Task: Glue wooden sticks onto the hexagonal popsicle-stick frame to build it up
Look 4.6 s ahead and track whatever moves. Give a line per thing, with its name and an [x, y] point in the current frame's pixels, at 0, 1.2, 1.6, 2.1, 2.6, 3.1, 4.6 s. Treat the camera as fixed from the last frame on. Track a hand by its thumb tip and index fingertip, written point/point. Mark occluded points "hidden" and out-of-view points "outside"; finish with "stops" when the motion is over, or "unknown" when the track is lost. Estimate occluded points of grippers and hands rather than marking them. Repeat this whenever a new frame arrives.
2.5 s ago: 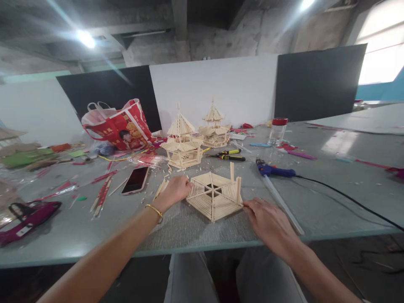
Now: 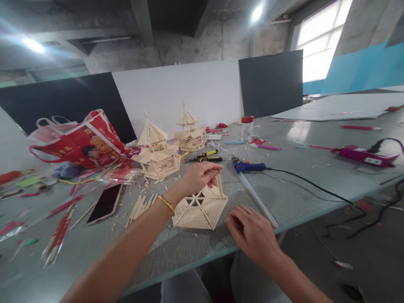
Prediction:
left hand: [219, 172]/[224, 170] [223, 174]/[225, 172] [224, 176]/[227, 175] [224, 177]/[225, 180] [225, 177]/[227, 181] stops
right hand: [231, 215]/[234, 228] [222, 193]/[222, 191] [222, 192]/[223, 196] [226, 194]/[223, 200] [226, 197]/[225, 203] [227, 196]/[229, 205] [225, 195]/[226, 204]

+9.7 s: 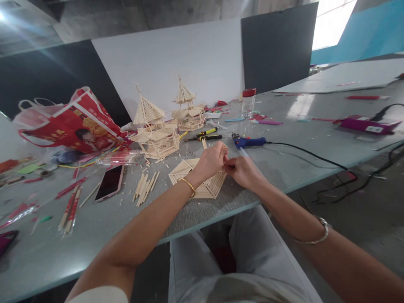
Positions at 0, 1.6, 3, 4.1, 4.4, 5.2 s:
left hand: [227, 149]/[227, 155] [230, 147]/[227, 145] [170, 167]/[172, 170] [167, 171]/[165, 183] [166, 169]/[163, 182] [167, 172]/[165, 181]

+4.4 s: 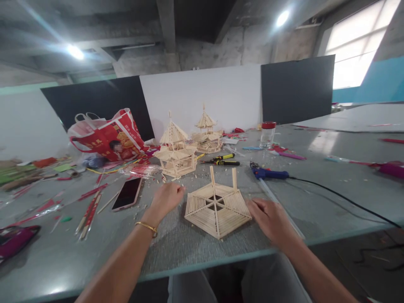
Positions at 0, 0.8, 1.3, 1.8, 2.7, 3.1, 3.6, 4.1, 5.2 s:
left hand: [185, 187]/[180, 199] [185, 191]/[182, 199] [188, 191]/[183, 200] [186, 189]/[183, 196] [167, 197]/[164, 200] [174, 195]/[171, 197] [175, 188]/[174, 193] [178, 190]/[178, 190] [180, 185]/[176, 187]
right hand: [248, 201]/[260, 216] [255, 204]/[265, 221] [255, 193]/[268, 220] [258, 196]/[268, 223] [258, 204]/[272, 228] [256, 202]/[271, 227] [257, 200]/[269, 227] [257, 201]/[270, 226] [249, 206]/[249, 219]

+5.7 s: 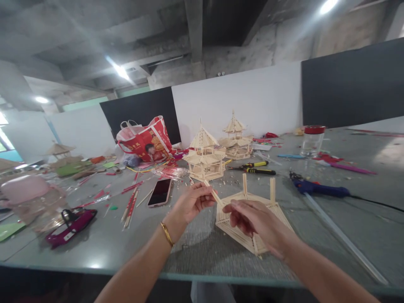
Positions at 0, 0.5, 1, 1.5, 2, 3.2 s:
small bunch of wooden sticks: [215, 195] [222, 199] [272, 208] [284, 222] [250, 223] [219, 187]
left hand: [214, 189]/[210, 191] [224, 196]/[225, 196] [195, 181]/[195, 189] [198, 202]/[194, 202] unknown
right hand: [231, 200]/[226, 214] [225, 213]/[226, 226] [271, 217]/[265, 216] [286, 223]/[279, 229] [269, 234]/[267, 257] [301, 240]/[301, 239]

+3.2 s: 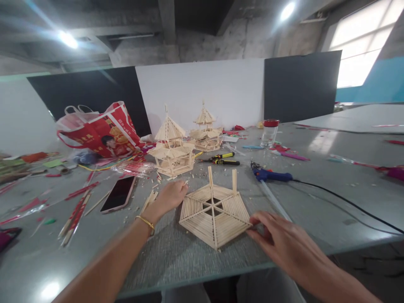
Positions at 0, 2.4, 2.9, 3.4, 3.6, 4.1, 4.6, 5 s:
blue hot glue gun: [270, 175] hidden hidden [303, 217] [308, 216] [306, 218] [304, 219] [296, 215]
small bunch of wooden sticks: [185, 185] [166, 186] [171, 198] [169, 201] stops
left hand: [186, 185]/[185, 194] [172, 174]/[173, 185] [180, 193]/[174, 200] [179, 194]/[172, 198] [179, 194]/[172, 198] [180, 193]/[173, 201] stops

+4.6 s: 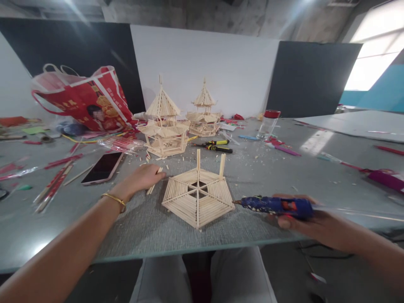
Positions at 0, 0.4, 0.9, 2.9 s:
blue hot glue gun: [280, 207] [274, 203] [279, 199] [273, 205]
left hand: [166, 173]/[157, 181] [167, 174]/[159, 181] [168, 182]/[156, 186] [162, 173]/[153, 178]
right hand: [276, 218]/[272, 215] [269, 213]/[269, 218] [272, 208]/[268, 212] [268, 218]/[266, 217]

